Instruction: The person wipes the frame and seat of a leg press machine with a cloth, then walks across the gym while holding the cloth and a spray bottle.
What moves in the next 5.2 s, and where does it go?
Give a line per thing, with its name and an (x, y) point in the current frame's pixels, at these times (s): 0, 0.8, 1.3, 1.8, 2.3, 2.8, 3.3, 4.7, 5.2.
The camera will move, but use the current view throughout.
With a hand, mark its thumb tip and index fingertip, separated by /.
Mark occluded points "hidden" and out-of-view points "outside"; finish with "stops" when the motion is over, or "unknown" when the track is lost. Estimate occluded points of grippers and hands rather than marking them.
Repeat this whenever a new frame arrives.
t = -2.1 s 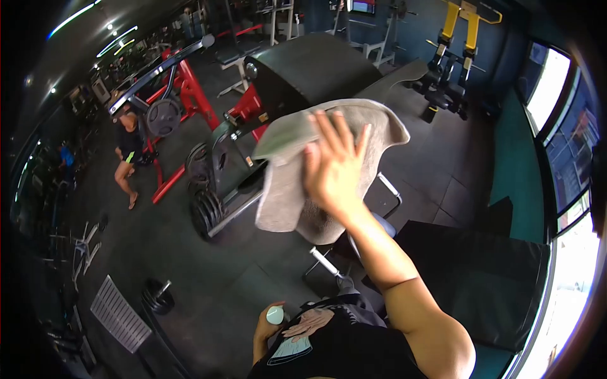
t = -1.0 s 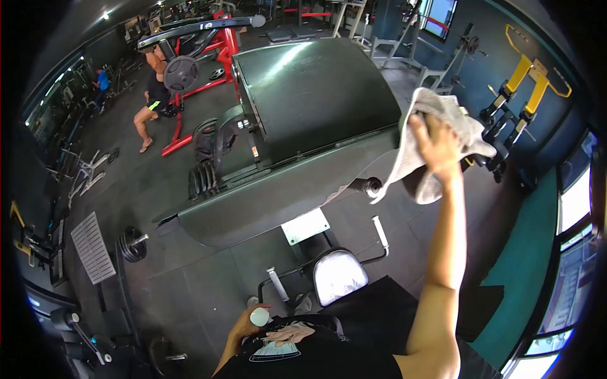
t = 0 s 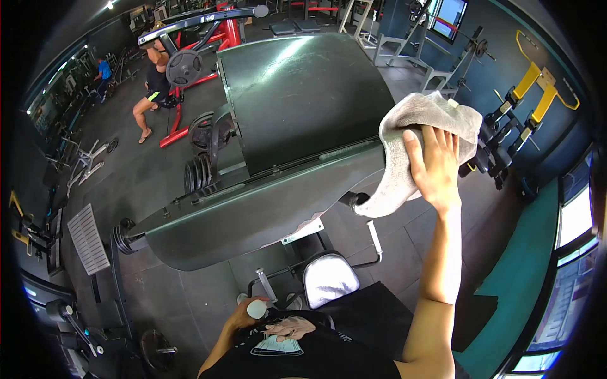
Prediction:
grey cleaning cloth: (422, 147) (451, 150) (443, 147) (449, 144) (443, 179) (383, 209) (349, 214) (478, 128) (366, 43)
clear spray bottle with white cap: (257, 310) (255, 305) (252, 308) (254, 306) (259, 310) (256, 313) (238, 316) (253, 308) (244, 303)
left hand: (265, 320)/(267, 301) (263, 314)/(265, 296) (261, 319)/(263, 299) (262, 316)/(264, 297) (267, 320)/(270, 302) (263, 320)/(267, 304) (250, 324)/(253, 306) (262, 315)/(264, 298) (256, 310)/(252, 295)
right hand: (411, 131)/(425, 115) (451, 118)/(457, 115) (448, 121)/(442, 108) (457, 108)/(458, 107) (463, 158)/(463, 152) (357, 221)/(376, 201) (387, 198)/(380, 181) (491, 68)/(484, 69) (326, 50)/(335, 49)

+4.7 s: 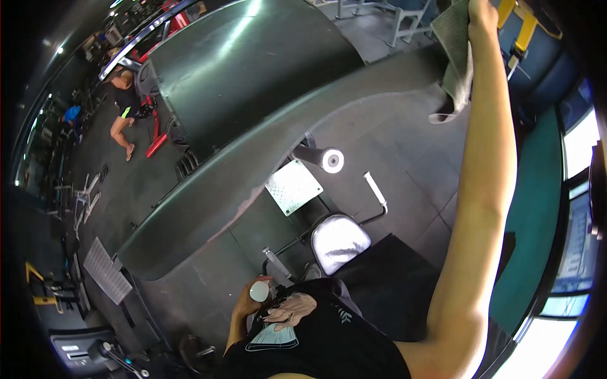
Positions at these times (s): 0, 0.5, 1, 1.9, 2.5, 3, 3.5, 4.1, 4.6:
grey cleaning cloth: (455, 52) outside (151, 60) (145, 118) (157, 181) (134, 197) outside (358, 47) (507, 51)
clear spray bottle with white cap: (261, 292) (254, 288) (252, 286) (249, 284) hidden hidden hidden (252, 279) (247, 282)
left hand: (272, 297)/(270, 280) (266, 292)/(260, 278) (263, 289)/(257, 276) (257, 290)/(251, 278) (261, 292)/(256, 280) (261, 287)/(256, 273) (255, 274)/(251, 260) (259, 282)/(257, 267) (258, 291)/(256, 272)
right hand: outside (260, 10)/(273, 7) (142, 69)/(157, 67) (144, 117)/(139, 117) (159, 196)/(172, 196) (135, 216)/(150, 217) (257, 16)/(269, 13) (367, 59)/(368, 60) (554, 54)/(547, 47)

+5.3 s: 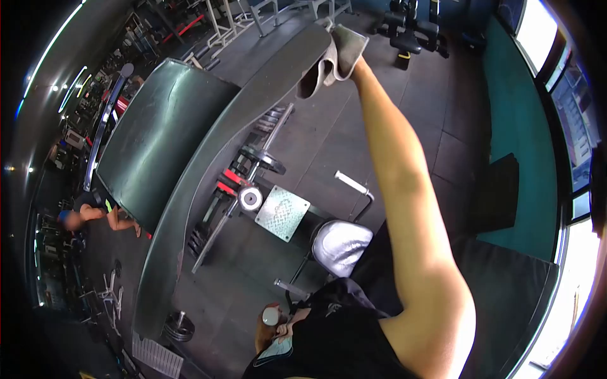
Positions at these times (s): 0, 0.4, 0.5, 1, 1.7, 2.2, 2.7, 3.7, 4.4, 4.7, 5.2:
grey cleaning cloth: (334, 57) (313, 169) (299, 196) (251, 185) (277, 183) (248, 208) (244, 202) (277, 186) (273, 146) (273, 161) (246, 299)
clear spray bottle with white cap: (272, 316) (268, 321) (268, 323) (263, 345) (270, 346) (267, 337) (269, 327) (269, 327) (269, 345) (265, 355) (248, 352)
left hand: (284, 319)/(276, 306) (283, 324)/(275, 309) (283, 325)/(274, 310) (275, 347)/(266, 332) (281, 347)/(271, 333) (278, 337)/(268, 324) (280, 326)/(272, 314) (281, 329)/(272, 315) (280, 345)/(268, 333) (275, 353)/(262, 341) (259, 355)/(248, 342)
right hand: (325, 40)/(323, 43) (294, 154)/(296, 150) (281, 187)/(282, 186) (245, 194)/(243, 186) (297, 151)/(277, 152) (230, 193)/(221, 185) (220, 189)/(217, 184) (250, 201)/(245, 183) (256, 197)/(253, 179) (256, 214)/(251, 198) (234, 299)/(219, 294)

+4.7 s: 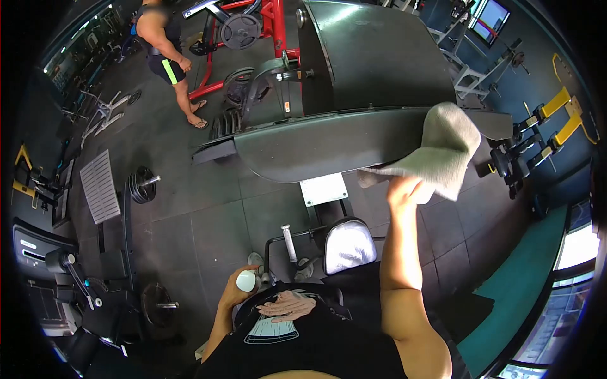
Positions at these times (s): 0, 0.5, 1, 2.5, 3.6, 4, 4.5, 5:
grey cleaning cloth: (438, 153) (365, 221) (205, 167) (308, 256) (307, 262) (304, 281) (250, 282) (250, 312)
clear spray bottle with white cap: (247, 281) (228, 266) (191, 261) (204, 281) (200, 279) (211, 277) (212, 283) (215, 303)
left hand: (259, 287)/(257, 267) (237, 277)/(238, 257) (195, 269)/(200, 254) (206, 291)/(216, 277) (204, 289)/(212, 275) (211, 287)/(221, 273) (217, 296)/(232, 287) (215, 316)/(232, 315)
right hand: (386, 169)/(396, 156) (335, 212)/(337, 197) (172, 193)/(175, 187) (295, 245)/(306, 242) (295, 256)/(300, 254) (305, 283)/(309, 283) (251, 290)/(264, 290) (259, 310)/(267, 303)

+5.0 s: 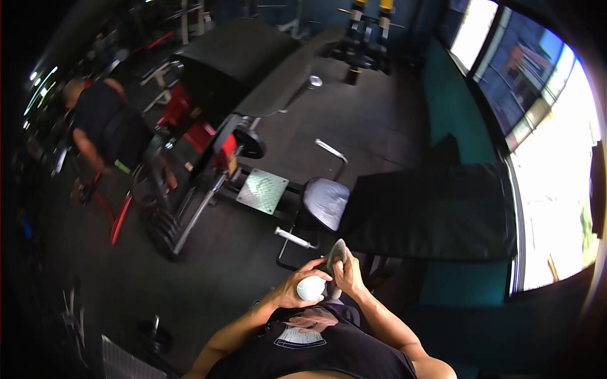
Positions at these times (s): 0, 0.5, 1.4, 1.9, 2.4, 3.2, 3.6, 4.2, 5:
grey cleaning cloth: (335, 265) (308, 302) (272, 376) (322, 366) (374, 363) (468, 309) (479, 276) (421, 296) (273, 311)
clear spray bottle with white cap: (310, 289) (275, 301) (265, 332) (306, 335) (375, 370) (459, 316) (471, 273) (447, 302) outside
left hand: (322, 298)/(330, 278) (271, 316)/(293, 309) (251, 336)/(271, 348) (300, 343)/(323, 344) (372, 375)/(393, 367) (456, 327)/(468, 318) (480, 283)/(478, 267) (457, 294)/(448, 287) outside
right hand: (337, 259)/(334, 251) (307, 313)/(326, 302) outside outside (373, 353)/(362, 346) (470, 313)/(472, 307) (494, 267)/(489, 268) (431, 298)/(432, 293) (272, 302)/(274, 298)

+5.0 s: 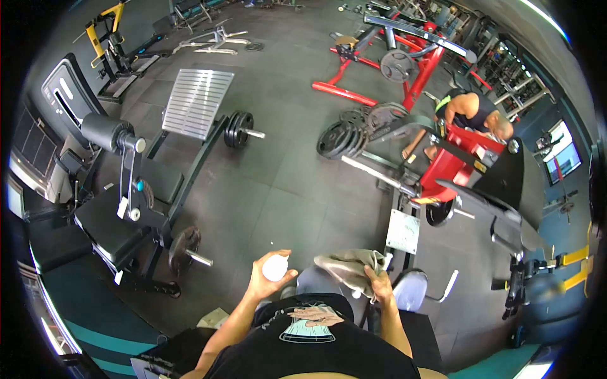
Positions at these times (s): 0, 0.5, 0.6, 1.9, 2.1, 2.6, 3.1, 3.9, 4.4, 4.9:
grey cleaning cloth: (353, 268) (330, 128) (318, 93) (314, 13) (306, 9) (319, 9) outside outside outside outside
clear spray bottle with white cap: (275, 269) (266, 135) (260, 112) (285, 15) (284, 12) outside outside outside outside outside
left hand: (295, 273)/(289, 256) (281, 134)/(274, 128) (274, 109)/(267, 106) (289, 15)/(287, 15) (288, 12)/(286, 11) outside outside outside outside outside
right hand: (367, 268)/(364, 267) (328, 118)/(329, 125) (321, 89)/(321, 94) (315, 10)/(316, 12) (310, 5)/(310, 7) (321, 6)/(322, 8) outside outside outside outside

